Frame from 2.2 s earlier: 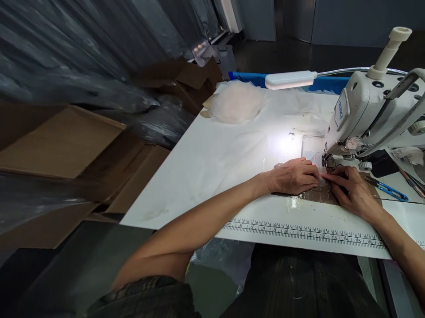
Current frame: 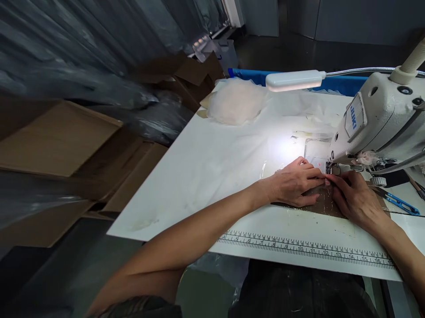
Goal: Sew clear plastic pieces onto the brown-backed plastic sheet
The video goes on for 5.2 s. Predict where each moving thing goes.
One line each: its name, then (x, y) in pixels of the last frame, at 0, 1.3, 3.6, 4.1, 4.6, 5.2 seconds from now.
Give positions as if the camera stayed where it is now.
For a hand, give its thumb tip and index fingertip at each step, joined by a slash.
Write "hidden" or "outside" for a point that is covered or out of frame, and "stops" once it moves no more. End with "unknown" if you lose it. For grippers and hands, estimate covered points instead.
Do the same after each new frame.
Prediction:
translucent sheer plastic piece: (317, 170) (315, 153) (292, 149) (299, 157) (297, 160) (293, 158)
blue thread snips: (397, 201) (397, 201) (397, 201) (397, 201) (388, 208) (326, 180)
left hand: (319, 193)/(325, 186) (323, 191)/(325, 169) (283, 157)/(277, 155) (308, 168)/(302, 171) (310, 180)/(307, 181) (309, 179)/(304, 182)
right hand: (333, 187)/(326, 175) (346, 179)/(343, 177) unknown

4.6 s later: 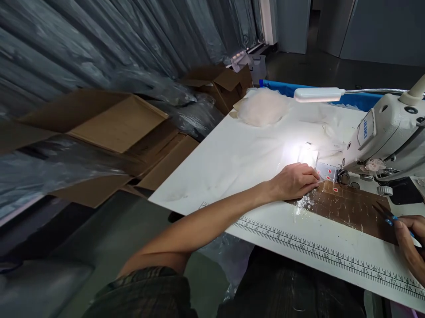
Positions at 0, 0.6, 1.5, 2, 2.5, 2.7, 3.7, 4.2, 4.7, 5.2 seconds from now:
translucent sheer plastic piece: (309, 164) (305, 162) (317, 189) (286, 214) (301, 214) (304, 214) (293, 190) stops
blue thread snips: (393, 220) (333, 185) (339, 227) (293, 283) (417, 262) (406, 246) hidden hidden hidden hidden
left hand: (319, 184)/(316, 185) (318, 182)/(313, 186) (305, 174)/(299, 175) (288, 222)/(275, 206) (294, 216)/(296, 213) (304, 227)/(303, 218) (295, 208)/(292, 197) (298, 210)/(293, 193) (298, 211)/(295, 193) (300, 213)/(297, 194)
right hand: (393, 223)/(390, 227) (337, 188)/(338, 180) (326, 221)/(329, 217) (271, 247)/(266, 239) (399, 251)/(401, 231) (385, 240)/(393, 215) (302, 210)/(298, 208) (305, 209)/(300, 206) (304, 210)/(301, 211) (303, 211)/(307, 218)

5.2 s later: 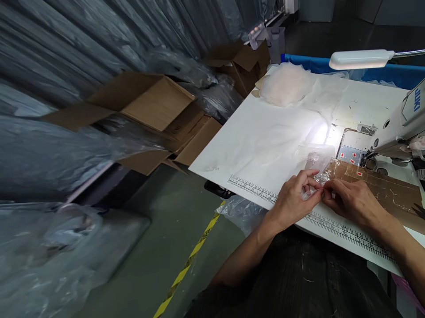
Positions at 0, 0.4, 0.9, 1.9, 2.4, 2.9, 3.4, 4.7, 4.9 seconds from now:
translucent sheer plastic piece: (316, 171) (318, 172) (316, 173) (317, 172) (317, 174) (319, 169) (326, 179) (322, 180) (315, 139)
left hand: (321, 191)/(320, 173) (318, 193)/(320, 178) (323, 191)/(322, 177) (322, 194)/(327, 189) (314, 195)/(318, 182) (309, 188)/(307, 194) (324, 213)/(327, 190) (324, 164)/(320, 163) (309, 144)/(319, 142)
right hand: (325, 189)/(328, 196) (332, 186)/(334, 193) (331, 192)/(326, 179) (333, 183)/(333, 189) (348, 199)/(349, 195) (328, 201)/(325, 211) (370, 199)/(365, 203) (332, 185)/(327, 186) (328, 143)/(317, 143)

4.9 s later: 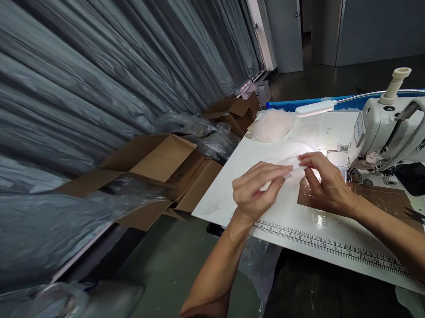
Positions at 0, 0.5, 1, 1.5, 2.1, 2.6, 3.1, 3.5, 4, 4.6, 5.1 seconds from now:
translucent sheer plastic piece: (294, 168) (332, 193) (324, 190) (325, 196) (321, 197) (342, 201) (332, 200) (331, 201) (330, 196) (334, 192) (334, 200)
left hand: (289, 174)/(294, 171) (337, 213)/(335, 201) (330, 176)/(328, 172) (323, 182)/(329, 172) (314, 214)/(310, 217) (325, 217)/(331, 213) (315, 245)/(324, 234) (353, 236)/(343, 228) (345, 255)/(343, 246) (335, 205)/(334, 204) (335, 215)/(327, 217)
right hand: (308, 168)/(299, 170) (365, 194)/(349, 191) (336, 188)/(340, 191) (329, 194)/(331, 186) (331, 206)/(331, 214) (391, 194)/(382, 190) (413, 212)/(398, 203) (353, 221)/(340, 209) (360, 209)/(347, 204) (341, 215)/(337, 213) outside

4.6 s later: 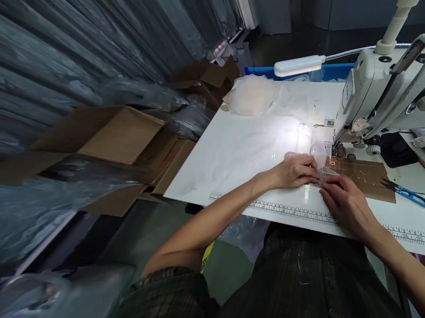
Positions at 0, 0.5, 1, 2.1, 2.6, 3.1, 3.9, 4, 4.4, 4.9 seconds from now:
translucent sheer plastic piece: (317, 168) (317, 175) (306, 176) (304, 175) (307, 177) (309, 173) (314, 167) stops
left hand: (318, 180)/(316, 179) (316, 190)/(308, 192) (297, 190)/(294, 193) (314, 156)/(315, 159) (315, 157)/(318, 161) (320, 152)/(318, 154) (318, 192)/(316, 191) (318, 190)/(316, 190) (313, 187)/(313, 189) (317, 188)/(313, 188)
right hand: (323, 189)/(319, 187) (421, 176)/(412, 202) (321, 178)/(322, 185) (340, 230)/(333, 228) (333, 182)/(333, 190) unknown

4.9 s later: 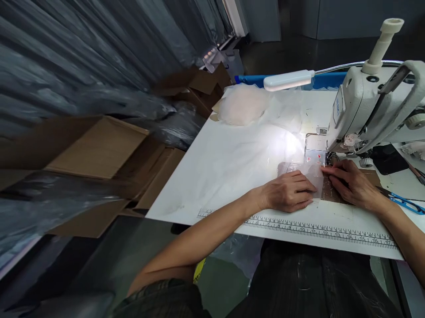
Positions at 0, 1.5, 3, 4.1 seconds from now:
left hand: (313, 200)/(310, 199) (315, 200)/(312, 199) (319, 183)/(318, 169) (323, 174)/(324, 161)
right hand: (332, 177)/(319, 171) (335, 182)/(319, 175) (333, 187)/(318, 184) (336, 182)/(321, 176)

